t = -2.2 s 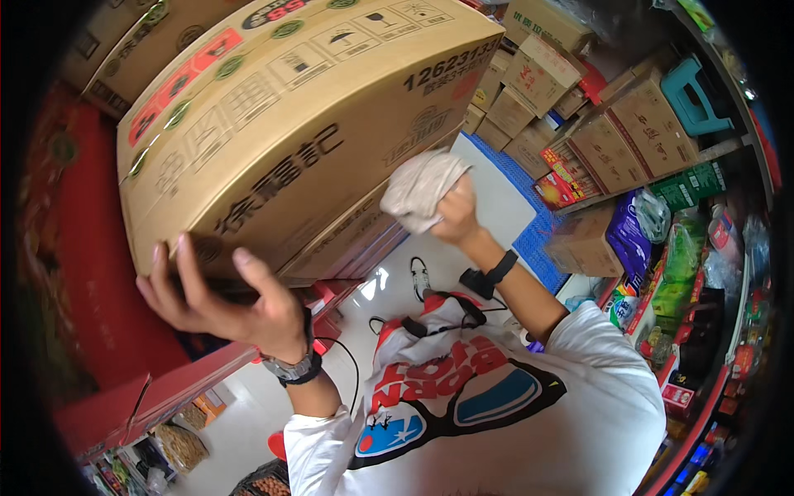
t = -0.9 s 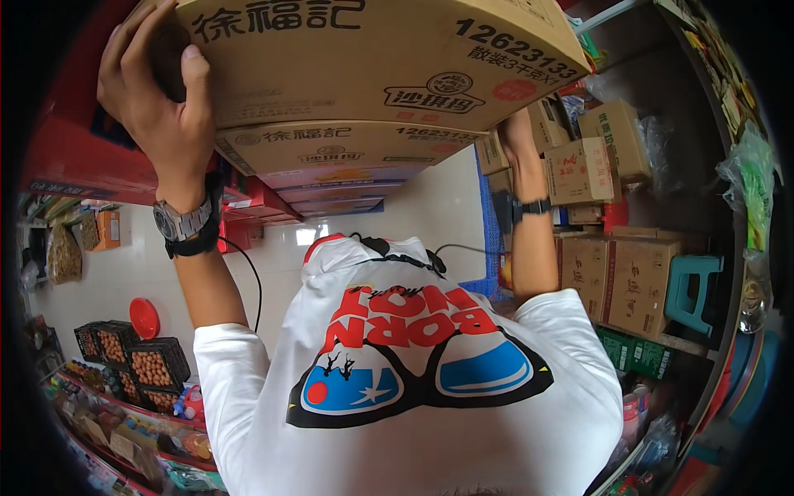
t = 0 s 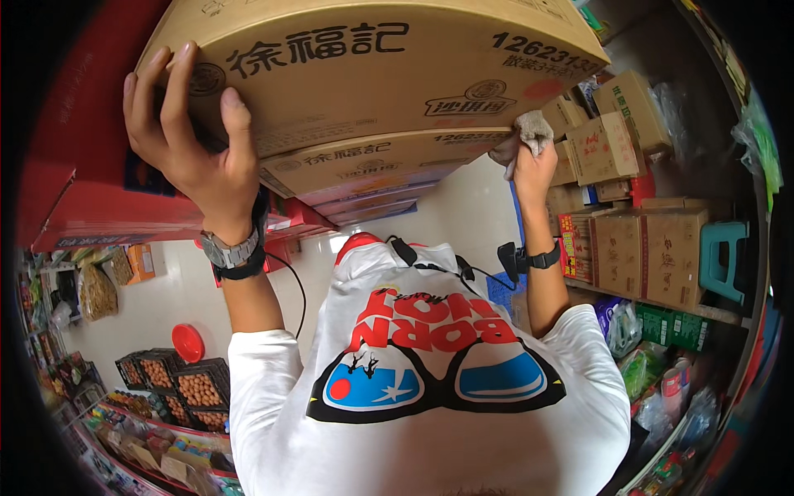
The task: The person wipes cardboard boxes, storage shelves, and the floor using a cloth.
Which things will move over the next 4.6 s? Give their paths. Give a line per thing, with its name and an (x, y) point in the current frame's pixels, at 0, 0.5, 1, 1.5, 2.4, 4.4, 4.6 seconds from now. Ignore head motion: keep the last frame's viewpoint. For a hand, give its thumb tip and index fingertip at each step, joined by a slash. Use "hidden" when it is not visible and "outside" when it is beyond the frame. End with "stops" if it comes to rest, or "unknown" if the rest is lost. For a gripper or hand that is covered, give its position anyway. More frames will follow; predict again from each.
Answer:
grey-beige cleaning cloth: (526, 136) (539, 142) (291, 161) (523, 135) (539, 137) (506, 138) (482, 137)
left hand: (234, 84)/(196, 45) (243, 154)/(230, 93) (239, 202)/(226, 148) (348, 187)/(373, 160) (444, 160)/(464, 145) (338, 195)/(353, 183) (292, 203)/(308, 194)
right hand: (520, 141)/(520, 119) (530, 160)/(547, 136) (273, 200)/(251, 179) (525, 154)/(525, 125) (538, 135)/(532, 123) (500, 169)/(513, 132) (473, 176)/(483, 134)

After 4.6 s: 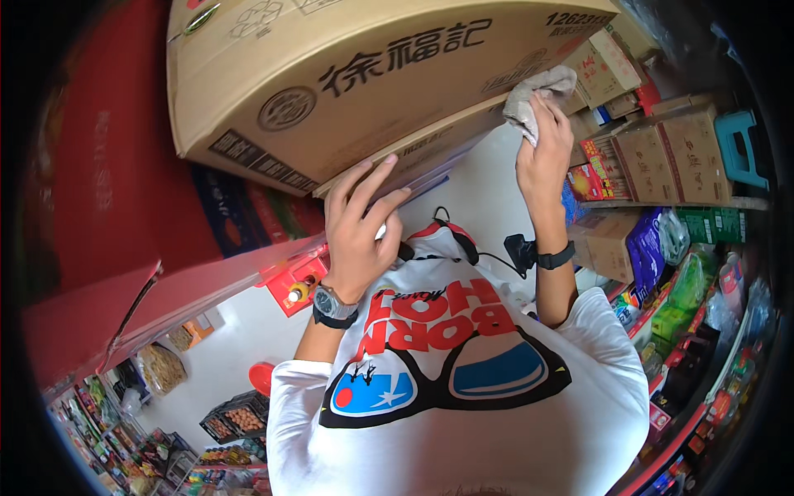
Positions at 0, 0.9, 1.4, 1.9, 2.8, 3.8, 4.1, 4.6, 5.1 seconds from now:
grey-beige cleaning cloth: (531, 99) (376, 159) (552, 91) (573, 77) hidden (350, 178) (401, 170) (449, 166) (409, 193)
left hand: (389, 207)/(404, 193) (379, 221)/(401, 206) (458, 147)/(478, 123) (465, 133)/(478, 118) (472, 131)/(482, 124) (375, 265)/(391, 253) (367, 248)/(382, 237) (374, 242)/(382, 235) (415, 215)/(426, 211)
right hand: (532, 135)/(532, 97) (383, 206)/(365, 187) (560, 107)/(552, 83) (584, 60)/(574, 53) (526, 28)/(516, 28) (342, 230)/(333, 203) (407, 185)/(399, 169) (472, 150)/(470, 147) (416, 180)/(401, 181)

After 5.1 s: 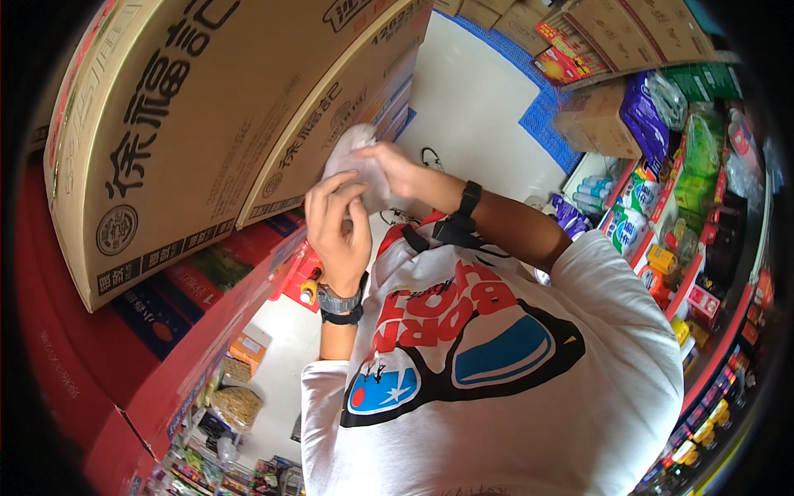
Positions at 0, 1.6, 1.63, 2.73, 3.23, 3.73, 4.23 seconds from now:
grey-beige cleaning cloth: (355, 161) (455, 38) (446, 48) (368, 68) (544, 29) (621, 97) outside
left hand: (349, 198)/(358, 189) (349, 176)/(351, 168) (350, 177)/(352, 169) (367, 183)/(373, 168) (528, 102)/(533, 94) (624, 97)/(620, 86) (611, 3)/(602, 2)
right hand: (355, 145)/(343, 152) (431, 14)/(420, 18) (432, 25)/(421, 29) (414, 103)/(357, 76) (565, 38)/(554, 21) (627, 106)/(617, 92) (632, 38)/(629, 36)

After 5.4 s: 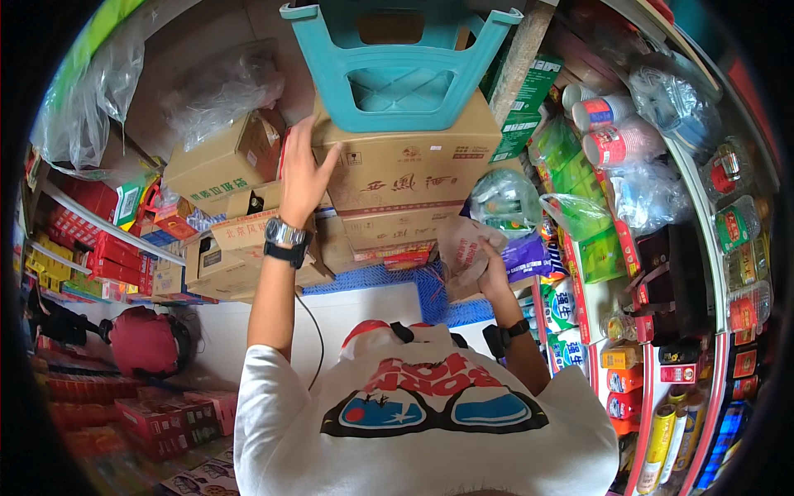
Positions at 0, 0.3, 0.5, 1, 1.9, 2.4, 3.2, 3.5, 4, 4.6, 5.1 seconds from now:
grey-beige cleaning cloth: (466, 250) (447, 244) (431, 200) (327, 165) (496, 171) (500, 163) (490, 188) (462, 202) (354, 240) (270, 202) (250, 105)
left hand: (340, 144)/(319, 114) (329, 141)/(315, 111) (296, 151)/(290, 125) (253, 175)/(254, 155) (332, 143)/(335, 132) (333, 145)/(334, 135) (334, 148)/(332, 134) (311, 159)/(312, 143) (306, 245)/(311, 225) (287, 224)/(289, 206) (262, 115)/(264, 108)
right hand: (482, 238)/(471, 233) (461, 236)/(456, 228) (439, 207)/(446, 193) (308, 190)/(310, 153) (494, 164)/(490, 163) (499, 161)/(495, 155) (494, 173)/(489, 172) (456, 189)/(465, 189) (365, 224)/(366, 223) (272, 196)/(278, 204) (330, 168)/(318, 160)

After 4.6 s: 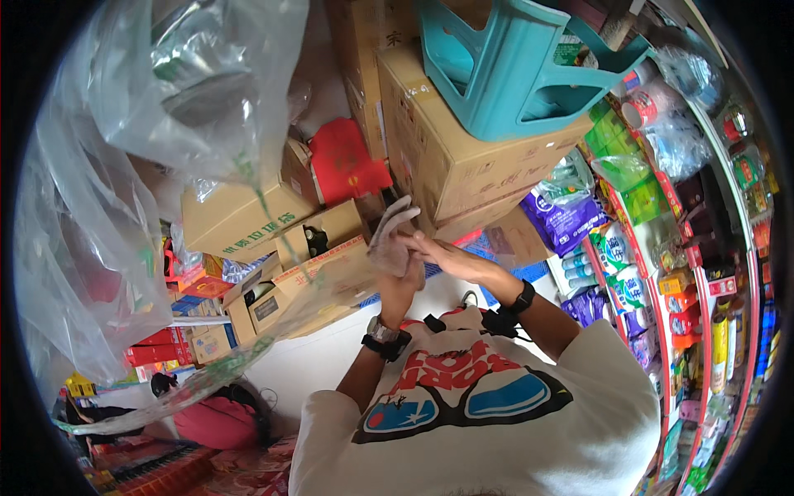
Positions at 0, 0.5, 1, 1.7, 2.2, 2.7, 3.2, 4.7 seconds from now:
grey-beige cleaning cloth: (393, 238) (348, 121) (442, 112) (388, 66) (418, 188) (408, 192) (386, 156) (389, 181)
left hand: (426, 257)/(415, 236) (376, 134)/(365, 124) (451, 140)/(442, 119) (395, 68)/(389, 90) (426, 190)/(425, 184) (412, 190)/(423, 189) (400, 152)/(409, 154) (381, 166)/(393, 164)
right hand: (414, 233)/(399, 238) (526, 193)/(502, 185) (515, 179)/(502, 166) (488, 186)/(475, 175) (479, 191)/(467, 184) (478, 192)/(471, 185) stops

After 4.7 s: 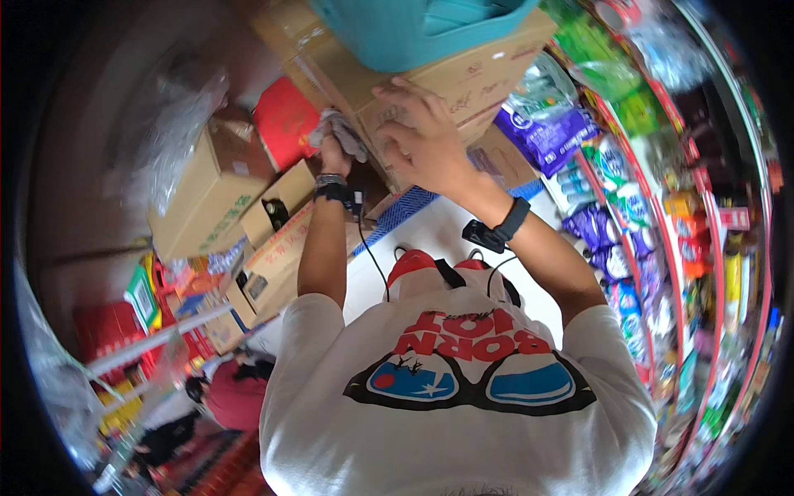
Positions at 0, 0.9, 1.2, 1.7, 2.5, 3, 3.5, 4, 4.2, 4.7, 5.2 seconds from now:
grey-beige cleaning cloth: (337, 133) (388, 182) (400, 183) (428, 164) (421, 195) (406, 184) (541, 107) (516, 117) (499, 122) (389, 189) (458, 184)
left hand: (324, 119)/(340, 113) (378, 167)/(387, 159) (402, 166)/(418, 158) (453, 141)/(452, 133) (420, 231)/(423, 218) (376, 194)/(372, 178) (412, 159)/(393, 149) (397, 176)/(388, 159) (390, 186)/(383, 170) (375, 209)/(375, 197) (375, 192)/(380, 182)
right hand: (393, 140)/(389, 135) (456, 160)/(451, 154) (538, 193)/(531, 183) (551, 196)/(542, 187) (424, 184)/(414, 187) (410, 162)/(402, 163) (544, 97)/(544, 100) (514, 124)/(516, 119) (489, 136)/(491, 130) (402, 215)/(394, 203) (470, 195)/(461, 189)

